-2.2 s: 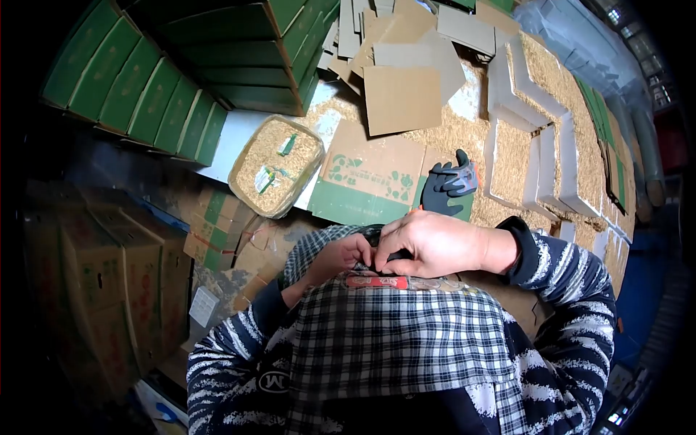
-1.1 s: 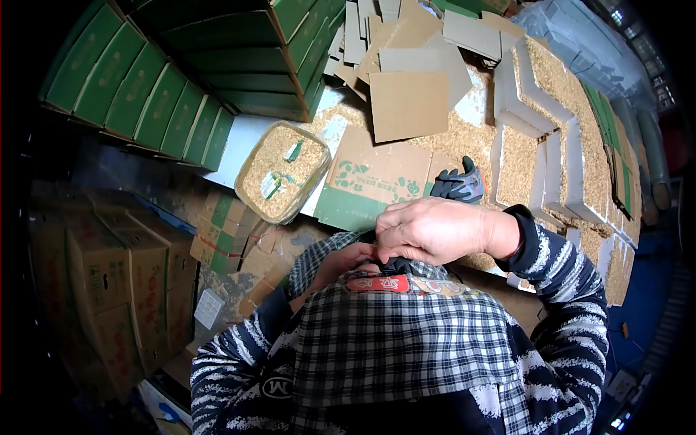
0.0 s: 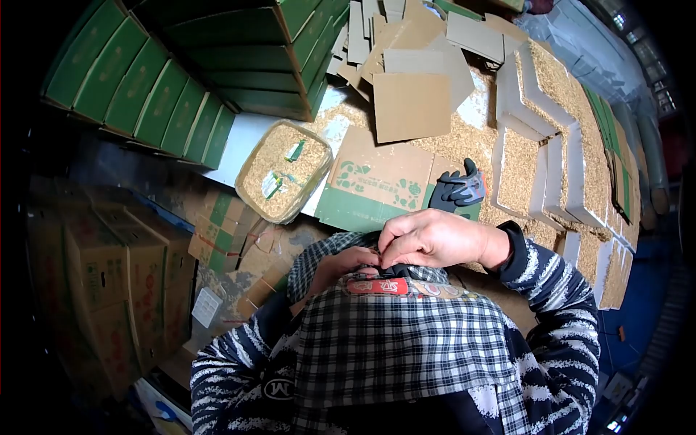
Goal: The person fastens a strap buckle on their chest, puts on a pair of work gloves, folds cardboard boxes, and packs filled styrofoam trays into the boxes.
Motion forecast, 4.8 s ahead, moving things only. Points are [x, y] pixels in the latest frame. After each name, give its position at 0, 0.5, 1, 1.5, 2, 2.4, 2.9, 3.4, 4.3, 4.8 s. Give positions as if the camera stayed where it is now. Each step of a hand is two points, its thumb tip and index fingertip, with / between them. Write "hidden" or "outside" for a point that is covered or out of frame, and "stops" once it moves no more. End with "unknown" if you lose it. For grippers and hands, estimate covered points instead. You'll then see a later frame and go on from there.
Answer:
left hand: [376, 278]/[382, 261] [373, 279]/[377, 264] [375, 280]/[377, 268] [374, 274]/[377, 266] [380, 274]/[381, 263] [376, 264]/[382, 257] [383, 262]/[386, 254] [370, 266]/[385, 259] [379, 266]/[387, 256] [382, 261]/[386, 252]
right hand: [397, 264]/[388, 265] [400, 267]/[390, 263] [397, 270]/[392, 265] [397, 279]/[387, 276] [395, 263]/[378, 258] [414, 277]/[379, 247] [412, 260]/[389, 206] [404, 263]/[393, 222] [401, 259]/[390, 249] [409, 258]/[396, 250]

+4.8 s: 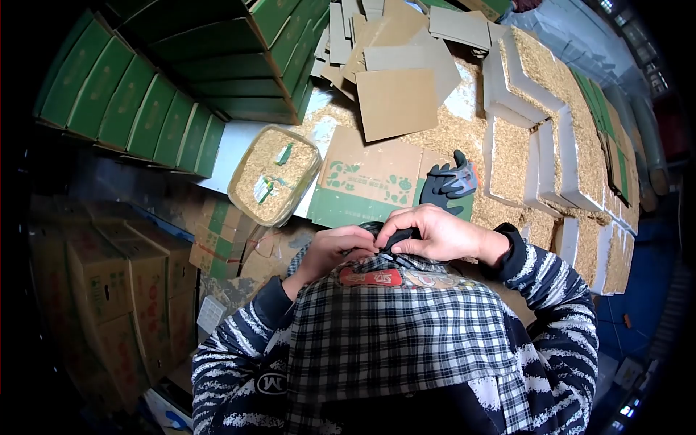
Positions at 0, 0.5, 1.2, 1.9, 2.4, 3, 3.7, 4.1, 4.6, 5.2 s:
right hand: [396, 252]/[382, 245] [388, 247]/[384, 239] [392, 265]/[383, 250] [391, 250]/[387, 242] [390, 249]/[383, 242] [400, 265]/[377, 253] [390, 271]/[380, 260] [390, 268]/[382, 255] stops

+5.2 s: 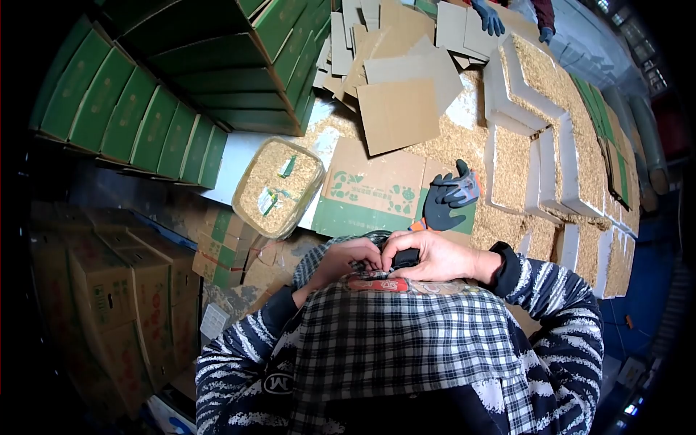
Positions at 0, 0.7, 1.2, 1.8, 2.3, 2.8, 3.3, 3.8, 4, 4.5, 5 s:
left hand: [372, 272]/[379, 267] [375, 269]/[380, 249] [376, 261]/[376, 244] [367, 276]/[378, 261] [359, 277]/[367, 270] [276, 195]/[282, 194] [238, 206]/[240, 194] [294, 358]/[294, 338] [297, 357]/[296, 337] [303, 351]/[301, 331] [337, 280]/[345, 296]
right hand: [394, 279]/[387, 272] [397, 277]/[385, 274] [396, 265]/[386, 257] [396, 261]/[386, 242] [388, 282]/[372, 261] [389, 275]/[373, 262] [395, 275]/[377, 259] [480, 382]/[466, 372] [475, 388]/[463, 380] [471, 392]/[461, 385] [461, 338]/[447, 326]

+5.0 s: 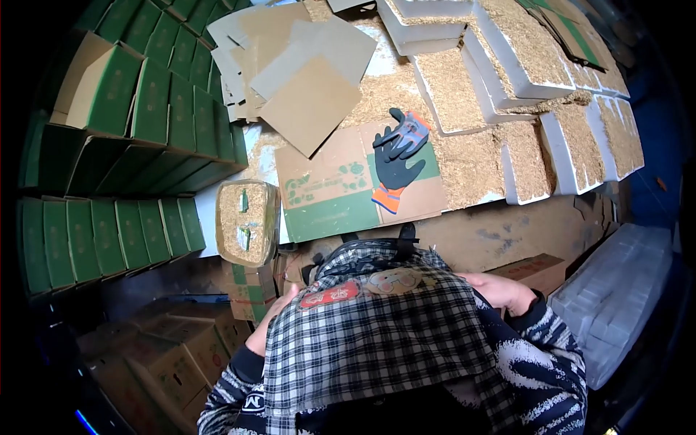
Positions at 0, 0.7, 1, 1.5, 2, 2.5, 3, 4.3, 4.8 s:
grey and orange work glove: [394, 176] [394, 176] [394, 176] [394, 176] [385, 171] [351, 181] [370, 140] [431, 81] [420, 81]
left hand: [298, 287]/[318, 295] [298, 214]/[317, 225] [285, 171]/[289, 176] [273, 204]/[268, 197] [342, 198]/[341, 181] [354, 159]/[359, 155] [355, 132]/[362, 133] [430, 150]/[429, 150] [423, 161]/[424, 153]
right hand: [451, 295]/[434, 286] [368, 189]/[363, 201] [319, 233]/[324, 245] [360, 216]/[368, 209] [392, 197]/[387, 188] [366, 164]/[344, 145] [373, 162]/[365, 158] [460, 58]/[450, 30] [431, 38]/[396, 25]

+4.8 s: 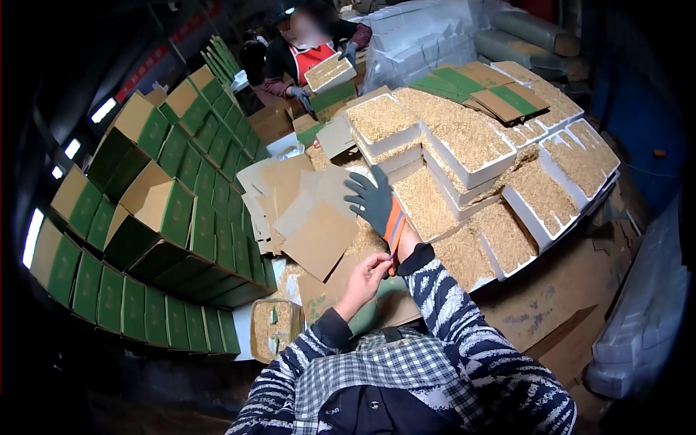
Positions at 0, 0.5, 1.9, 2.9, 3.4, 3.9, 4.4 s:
grey and orange work glove: [380, 209] [382, 245] [380, 261] [349, 286] [362, 288] [385, 262] [369, 276]
grey and orange work glove: [402, 250] [402, 250] [358, 250] [352, 297] [358, 292] [370, 276] [334, 261]
left hand: [389, 265]/[389, 260] [374, 268]/[369, 266] [316, 285]/[322, 268] [319, 294]/[316, 284] [317, 289]/[310, 279] [350, 281]/[350, 277] [327, 270]/[329, 259]
right hand: [372, 178]/[352, 175] [359, 251]/[368, 230] [360, 256]/[352, 242] [330, 284]/[331, 284] [341, 280]/[343, 281] [362, 252]/[362, 248] [349, 282]/[344, 276]

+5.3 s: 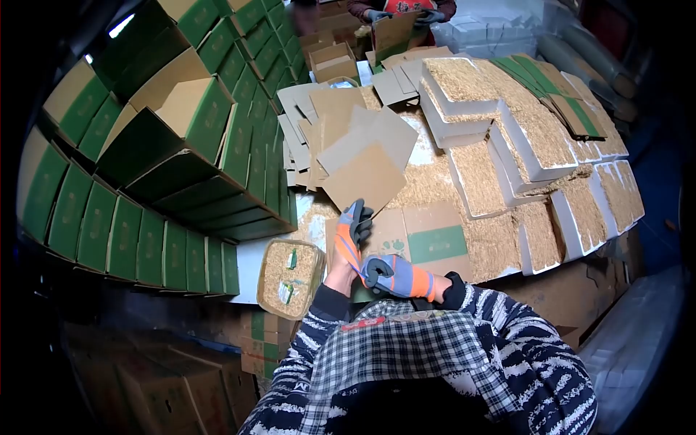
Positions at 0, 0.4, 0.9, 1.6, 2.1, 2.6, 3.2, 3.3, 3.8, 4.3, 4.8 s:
grey and orange work glove: [398, 277] [400, 287] [408, 251] [410, 255] [410, 270] [416, 246] [423, 233] [433, 217] [432, 232] [423, 265] [442, 283]
grey and orange work glove: [351, 234] [372, 242] [381, 239] [368, 219] [375, 222] [384, 222] [374, 225] [362, 228] [398, 260] [387, 260] [361, 242]
flattened green and brown cardboard box: [391, 239] [391, 239] [391, 239] [391, 239] [391, 239] [391, 239] [391, 239] [391, 239] [391, 239] [391, 239] [400, 262]
left hand: [352, 214]/[360, 203] [394, 230]/[397, 220] [400, 253]/[400, 237] [353, 192]/[369, 184] [365, 192]/[388, 185] [407, 217]/[398, 201] [393, 211]/[397, 201] [381, 204]/[382, 209] [432, 253]/[429, 249] [415, 245]/[413, 237] [385, 246]/[376, 226]
right hand: [371, 279]/[369, 278] [374, 293]/[371, 291] [381, 256]/[379, 238] [382, 258]/[379, 238] [376, 272]/[376, 274] [386, 249]/[382, 228] [397, 228]/[384, 219] [411, 210]/[409, 185] [410, 248]/[408, 228] [399, 275]/[394, 256] [423, 299]/[412, 272]

